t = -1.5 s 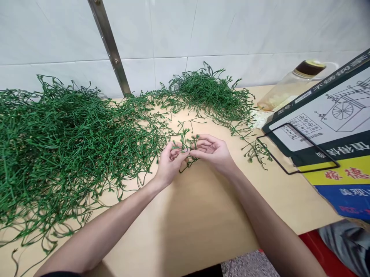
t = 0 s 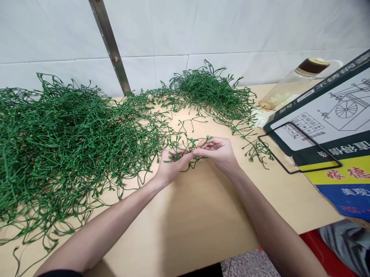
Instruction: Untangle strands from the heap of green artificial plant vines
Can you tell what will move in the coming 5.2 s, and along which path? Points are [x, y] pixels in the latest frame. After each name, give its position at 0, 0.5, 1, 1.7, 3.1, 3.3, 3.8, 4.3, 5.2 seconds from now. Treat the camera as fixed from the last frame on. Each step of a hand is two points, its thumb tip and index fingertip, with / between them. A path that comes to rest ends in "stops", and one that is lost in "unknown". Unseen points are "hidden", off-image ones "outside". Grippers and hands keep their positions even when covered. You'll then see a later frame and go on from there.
small bunch of green artificial vines: [187, 150] [187, 151] [187, 153] [188, 152] [187, 154] [189, 157] [189, 152] [186, 154] [186, 152]
left hand: [198, 153]/[197, 155] [195, 154]/[187, 163] [200, 155]/[197, 156] [197, 154]/[196, 159] [196, 155]/[190, 163] [196, 157]/[190, 162] [198, 157]/[192, 166] [200, 159]/[192, 169] [195, 151]/[189, 154]
right hand: [192, 155]/[198, 147] [194, 159]/[195, 149] [194, 152]/[198, 151] [193, 155]/[195, 153] [186, 149]/[197, 154] [186, 147]/[197, 155] [200, 134]/[212, 151] [190, 158]/[191, 156] [193, 149]/[195, 149]

